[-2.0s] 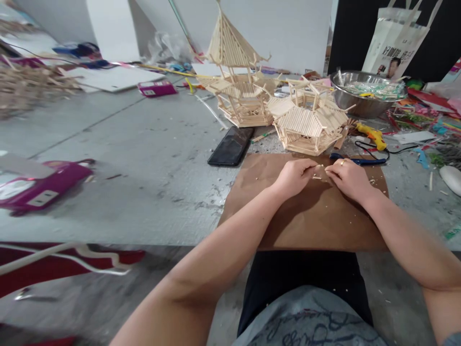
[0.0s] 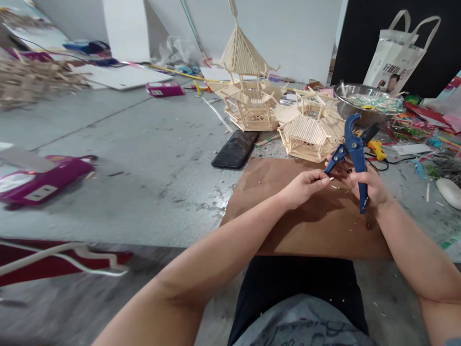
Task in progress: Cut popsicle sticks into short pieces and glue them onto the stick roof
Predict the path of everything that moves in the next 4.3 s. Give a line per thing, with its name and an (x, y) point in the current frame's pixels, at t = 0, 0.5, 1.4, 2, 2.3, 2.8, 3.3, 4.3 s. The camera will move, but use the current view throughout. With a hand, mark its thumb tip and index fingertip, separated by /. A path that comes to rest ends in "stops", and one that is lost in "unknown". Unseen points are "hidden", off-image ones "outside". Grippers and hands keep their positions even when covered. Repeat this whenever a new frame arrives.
blue pipe cutter: (349, 165) (340, 165) (331, 172) stops
short wooden stick piece: (330, 180) (315, 157) (310, 165) stops
left hand: (333, 181)/(328, 188) (316, 162)/(315, 165) (319, 167)/(317, 171) (317, 169)/(319, 171) (320, 169)/(321, 173) stops

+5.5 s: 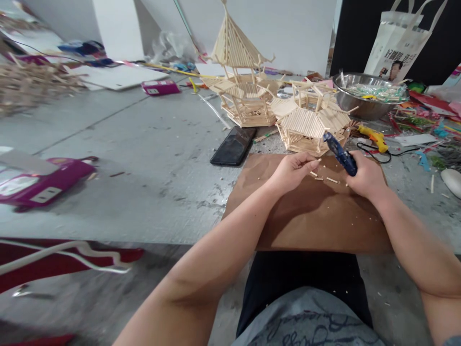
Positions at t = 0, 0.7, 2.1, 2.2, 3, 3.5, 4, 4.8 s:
blue pipe cutter: (342, 156) (344, 153) (350, 146) (348, 150) (349, 151) (351, 147) (354, 145) (351, 149)
short wooden stick piece: (318, 161) (314, 175) hidden hidden hidden hidden hidden hidden
thin wooden stick: (331, 181) (331, 181) (321, 165) (317, 166) (313, 170) (312, 169) (320, 161) (332, 172)
left hand: (319, 162)/(316, 171) (311, 176)/(311, 175) (316, 166)/(319, 166) (310, 168)/(316, 166) (310, 172)/(313, 173) (309, 171)/(311, 172) (319, 165)/(317, 172) (335, 175)/(335, 180)
right hand: (344, 173)/(343, 159) (347, 169)/(347, 157) (348, 164)/(348, 154) (348, 165)/(346, 155) (353, 167)/(358, 155) (352, 164)/(356, 149) (348, 163)/(348, 154) (336, 170)/(339, 166)

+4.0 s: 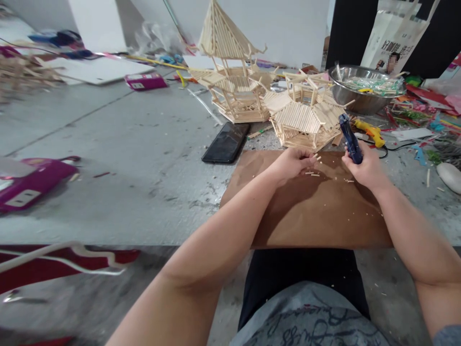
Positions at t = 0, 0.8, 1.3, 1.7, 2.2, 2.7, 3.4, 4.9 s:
thin wooden stick: (316, 158) (328, 168) stops
left hand: (315, 161)/(313, 168) (331, 171)/(331, 176) (336, 174)/(330, 179) (336, 178)/(331, 181) (333, 176)/(329, 181) (333, 175)/(331, 180) (335, 175)/(330, 179) (336, 171)/(333, 179)
right hand: (344, 158)/(345, 149) (332, 167)/(335, 161) (333, 168)/(334, 161) (333, 169)/(334, 164) (335, 165)/(336, 160) stops

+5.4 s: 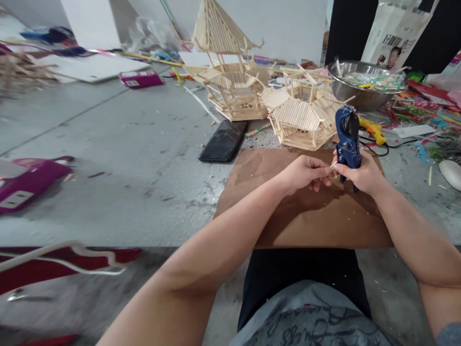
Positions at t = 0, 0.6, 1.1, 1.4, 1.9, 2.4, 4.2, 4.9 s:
blue pipe cutter: (349, 142) (348, 141) (346, 144) (351, 139) (335, 154) (333, 157) (335, 154) (332, 156)
thin wooden stick: (331, 169) (333, 169) (331, 170) (327, 158) (316, 150) (314, 154) (310, 165) (320, 147)
left hand: (337, 172)/(332, 178) (338, 172)/(334, 178) (339, 173)/(334, 182) (335, 164)/(327, 171) (319, 156)/(317, 165) (317, 160)/(316, 169) (305, 170)/(306, 174) (316, 155)/(314, 155)
right hand: (333, 166)/(336, 159) (332, 167)/(336, 160) (331, 170)/(333, 162) (338, 164)/(339, 155) (346, 171)/(337, 150) (347, 171)/(337, 152) (342, 169)/(339, 160) (340, 173)/(337, 163)

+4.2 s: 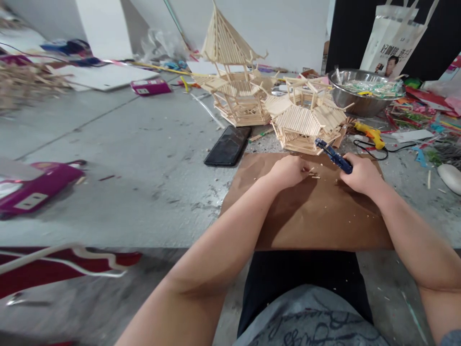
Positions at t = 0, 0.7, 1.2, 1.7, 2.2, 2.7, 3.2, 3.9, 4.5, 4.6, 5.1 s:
thin wooden stick: (311, 169) (321, 151) (316, 158) (320, 153) (322, 150) (318, 154) stops
left hand: (306, 174)/(307, 178) (317, 159)/(315, 159) (316, 158)/(314, 170) (318, 158)/(313, 170) (317, 158)/(315, 168) (313, 158)/(315, 167) (312, 153)/(315, 159) (315, 157)/(320, 163) (313, 154)/(317, 158) (313, 156)/(317, 161) (310, 160)/(316, 166)
right hand: (342, 173)/(340, 164) (340, 176)/(338, 167) (340, 178)/(335, 162) (341, 178)/(336, 167) (339, 176)/(337, 170) (340, 176)/(333, 158) stops

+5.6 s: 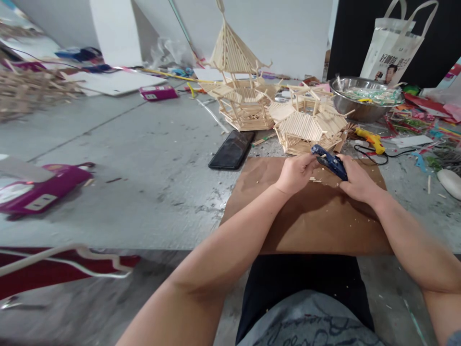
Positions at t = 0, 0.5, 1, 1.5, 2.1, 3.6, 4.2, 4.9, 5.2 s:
blue pipe cutter: (331, 162) (331, 163) (331, 162) (331, 162) (332, 163) (341, 179) (329, 161) stops
thin wooden stick: (319, 159) (318, 158) (319, 158) (317, 157) (321, 159) (311, 167) (312, 156) stops
left hand: (315, 160)/(320, 166) (314, 161)/(317, 169) (316, 164)/(315, 175) (313, 160)/(317, 166) (319, 163)/(316, 175) (316, 165)/(307, 174) (309, 163)/(312, 164) stops
right hand: (342, 183)/(332, 160) (343, 181)/(333, 160) (343, 181)/(333, 159) (342, 182)/(332, 158) (344, 180)/(333, 159) (333, 188)/(339, 191) (340, 177)/(331, 158) stops

